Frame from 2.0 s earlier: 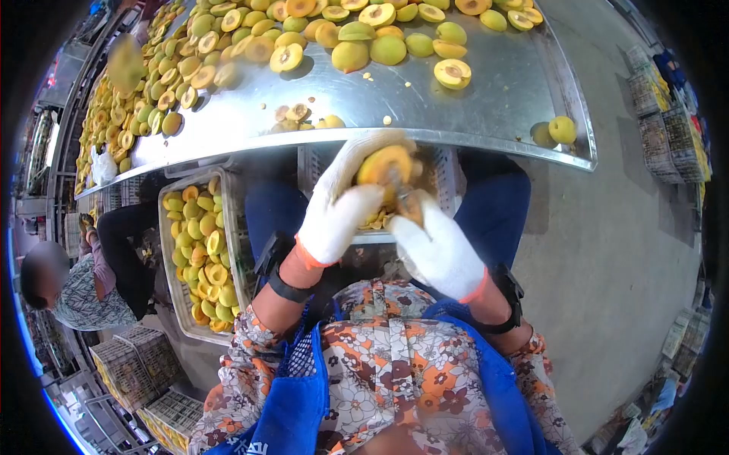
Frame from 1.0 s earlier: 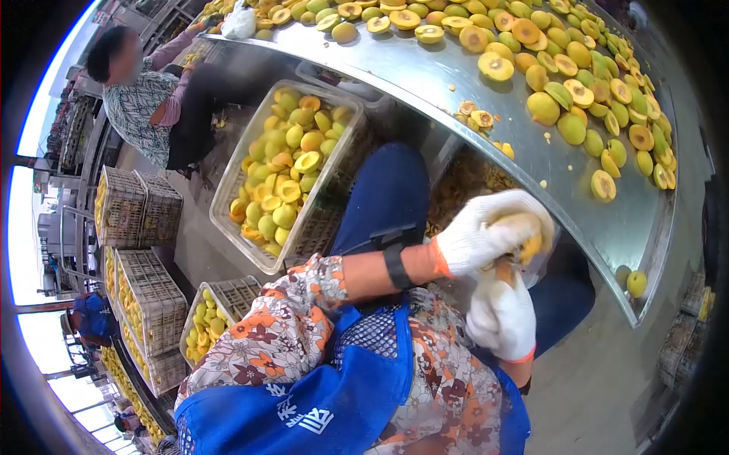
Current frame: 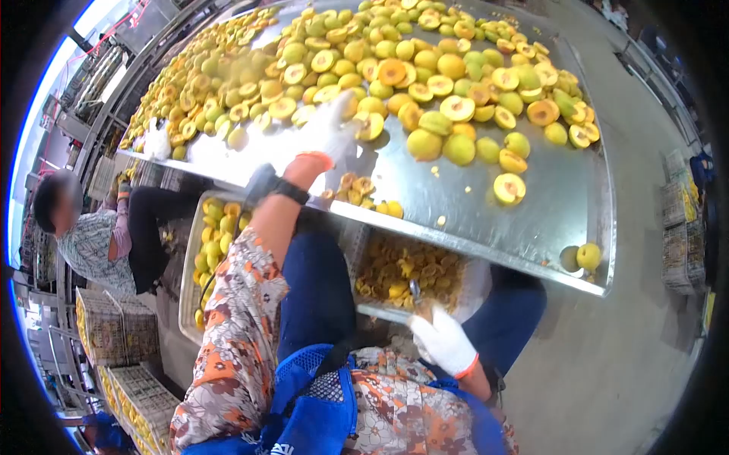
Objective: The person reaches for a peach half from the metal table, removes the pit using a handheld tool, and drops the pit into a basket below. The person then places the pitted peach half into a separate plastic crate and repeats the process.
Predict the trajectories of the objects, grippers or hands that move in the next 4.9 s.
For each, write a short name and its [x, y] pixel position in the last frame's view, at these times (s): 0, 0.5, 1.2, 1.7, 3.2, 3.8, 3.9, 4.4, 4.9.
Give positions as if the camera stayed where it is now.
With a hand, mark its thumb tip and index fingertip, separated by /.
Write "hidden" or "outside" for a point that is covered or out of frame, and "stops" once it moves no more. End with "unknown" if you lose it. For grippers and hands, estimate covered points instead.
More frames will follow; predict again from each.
wooden-handled pitting tool: [420, 303] [435, 292] [406, 288] [412, 310] [404, 289] [564, 161] [567, 151] [566, 128] [571, 87]
yellow peach half: [368, 124] [374, 162] [397, 255] [411, 273] [297, 229] hidden hidden hidden hidden
left hand: [355, 125]/[349, 97] [380, 162]/[372, 144] [380, 250]/[397, 234] [399, 264]/[415, 254] [288, 225]/[285, 206] [226, 142]/[214, 129] [231, 130]/[217, 121] [278, 113]/[270, 103] [347, 71]/[346, 59]
right hand: [410, 321]/[418, 325] [421, 312]/[422, 312] [391, 308]/[409, 293] [392, 333]/[389, 320] [395, 315]/[398, 319] [552, 167]/[560, 166] [555, 153]/[566, 152] [555, 132]/[566, 131] [562, 87]/[571, 88]

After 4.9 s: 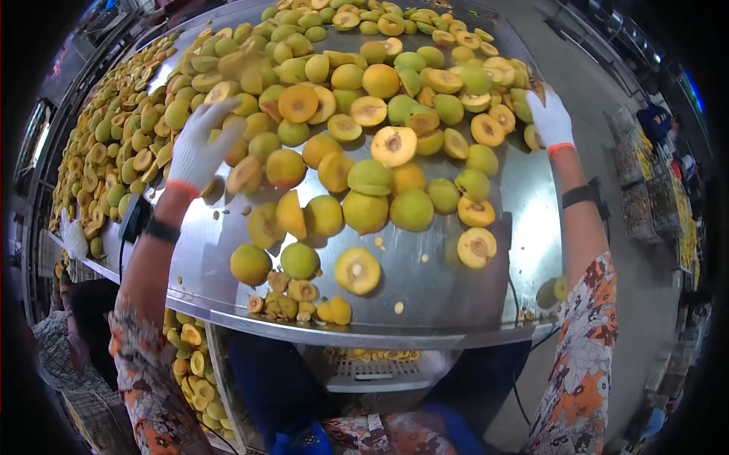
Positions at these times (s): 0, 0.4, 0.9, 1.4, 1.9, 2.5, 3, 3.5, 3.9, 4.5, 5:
wooden-handled pitting tool: [538, 89] [503, 77] [440, 148] [449, 68] [414, 118] [449, 205] [444, 390] [384, 441] [383, 443] [387, 432] [397, 433]
heap of peach halves: [370, 131] [392, 146] [381, 238] [379, 239] [380, 232] [385, 231] [377, 219] stops
yellow-green peach half: hidden hidden hidden hidden hidden hidden [349, 300] [350, 418] [353, 444] [354, 429] [370, 442]
left hand: [240, 125]/[237, 104] [359, 71]/[360, 53] [340, 187]/[356, 151] [371, 82]/[358, 62] [365, 157]/[361, 127] [352, 272]/[373, 226] [353, 325]/[343, 275] [308, 413]/[339, 387] [347, 451]/[351, 421] [345, 442]/[331, 404] [364, 449]/[361, 417]
right hand: [528, 91]/[535, 88] [502, 85]/[504, 79] [452, 154]/[441, 132] [444, 76]/[451, 66] [414, 134]/[412, 116] [447, 237]/[448, 185] [420, 415]/[432, 384] outside/[388, 435] outside/[381, 437] [377, 448]/[394, 429] [385, 450]/[399, 424]

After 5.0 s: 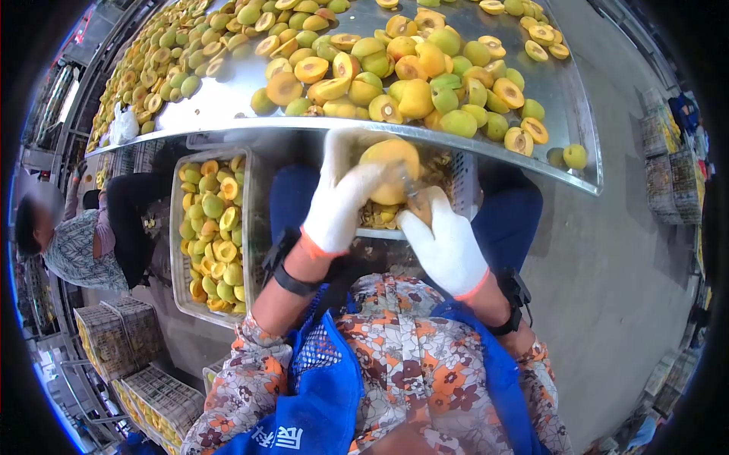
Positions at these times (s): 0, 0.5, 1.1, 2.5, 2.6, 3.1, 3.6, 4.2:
wooden-handled pitting tool: [416, 200] [413, 215] [406, 222] [368, 200] [366, 198] [353, 195] [383, 187] [393, 200]
yellow-green peach half: [390, 169] [392, 182] [384, 184] [380, 166] [375, 169] [359, 177] [230, 192] hidden
left hand: [384, 164]/[384, 138] [393, 171]/[395, 156] [392, 180]/[392, 165] [370, 148]/[386, 141] [366, 153]/[385, 148] [345, 152]/[374, 151] [236, 196]/[216, 173] [252, 119]/[234, 102]
right hand: [403, 216]/[419, 198] [397, 233]/[393, 225] [392, 235]/[390, 230] [384, 203]/[362, 222] [380, 204]/[358, 220] [362, 210]/[350, 226] [380, 209]/[385, 212] [386, 218]/[396, 220]

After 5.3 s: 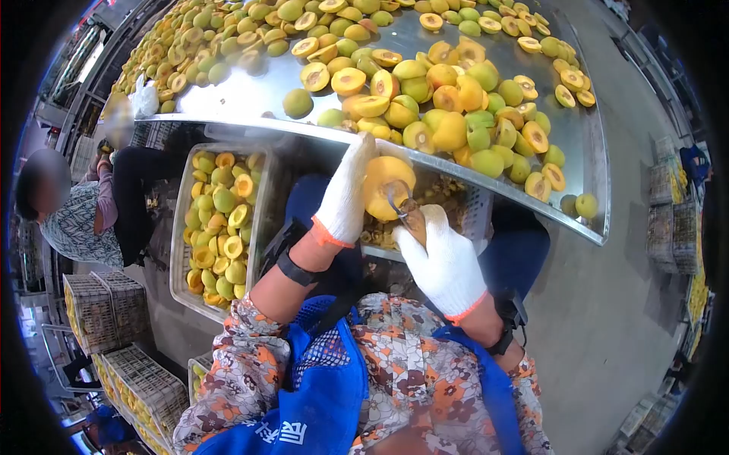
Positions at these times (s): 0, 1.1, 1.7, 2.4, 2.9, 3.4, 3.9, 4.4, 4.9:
wooden-handled pitting tool: [410, 216] [421, 233] [422, 228] [411, 226] [420, 231] [442, 219] [417, 225] [416, 233] [435, 223]
orange peach half: [387, 187] [408, 204] [418, 194] [364, 163] hidden hidden hidden hidden hidden
yellow peach half: [370, 105] [370, 105] [370, 105] [370, 105] [370, 105] [403, 159] [398, 196] [408, 209] [428, 196]
left hand: [362, 139]/[396, 149] [418, 171]/[433, 200] [423, 183]/[431, 185] [328, 134]/[372, 137] [331, 132]/[321, 104] [383, 157]/[404, 135] [377, 157]/[421, 169] [407, 172]/[432, 191] [416, 167]/[434, 156]
right hand: [400, 236]/[413, 217] [408, 253]/[418, 234] [414, 246]/[415, 249] [406, 250]/[402, 261] [414, 247]/[417, 254] [427, 237]/[428, 237] [406, 244]/[418, 227] [407, 249]/[422, 236] [421, 240]/[430, 232]

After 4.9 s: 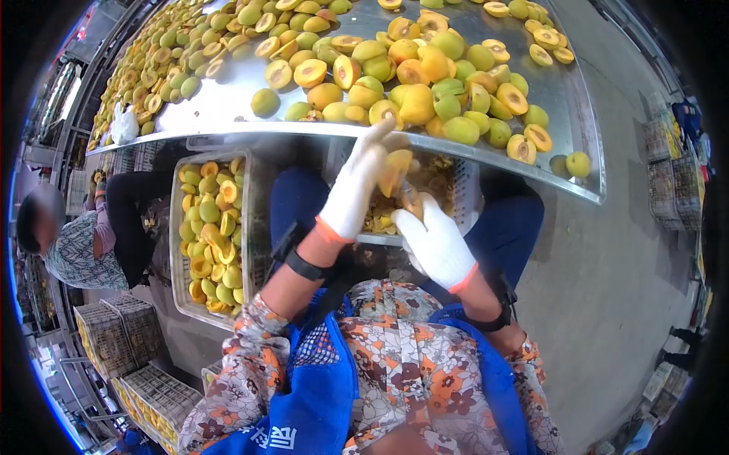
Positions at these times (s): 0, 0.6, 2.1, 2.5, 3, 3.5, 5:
wooden-handled pitting tool: [410, 199] [397, 212] [400, 198] [387, 188] [385, 200] [387, 210] [410, 212]
yellow peach half: [394, 172] [395, 189] hidden hidden hidden hidden hidden
orange peach half: [310, 72] [310, 72] [316, 69] [349, 166] [355, 176] [370, 167] [377, 173]
left hand: [374, 143]/[397, 130] [399, 154]/[410, 186] [320, 76]/[306, 52] [344, 142]/[359, 132] [330, 141]/[361, 141] [351, 151]/[366, 143] [394, 177]/[398, 147]
right hand: [396, 218]/[408, 209] [388, 227]/[387, 239] [387, 221]/[400, 210] [370, 205]/[388, 193] [375, 222]/[392, 198] [373, 234]/[388, 205] [397, 224]/[397, 206]

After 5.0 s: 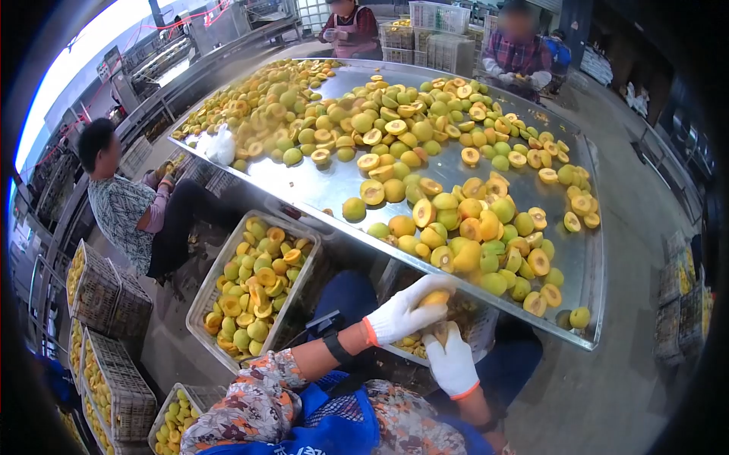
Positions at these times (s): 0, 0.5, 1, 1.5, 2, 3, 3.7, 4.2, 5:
wooden-handled pitting tool: [441, 333] [443, 338] [433, 344] [431, 341] [426, 330] [431, 342] [424, 346] [439, 330] [437, 331]
orange peach half: [434, 299] [440, 307] [431, 319] [430, 321] [431, 309] hidden hidden hidden hidden
pale yellow peach half: [372, 191] [372, 191] [372, 191] [372, 191] [372, 191] hidden hidden [418, 299] [432, 305]
left hand: [445, 305]/[453, 286] [449, 315]/[453, 296] [440, 318]/[445, 309] [438, 318]/[445, 311] [435, 303]/[445, 296] [254, 256]/[247, 248] [376, 191]/[371, 176] [427, 285]/[438, 284] [436, 283]/[446, 292]
right hand: [428, 340]/[432, 327] [429, 342]/[437, 330] [420, 355]/[420, 353] [423, 354]/[424, 357] [423, 341]/[419, 350] [423, 350]/[427, 361] [418, 356]/[425, 353] [425, 340]/[431, 336] [417, 343]/[429, 341]

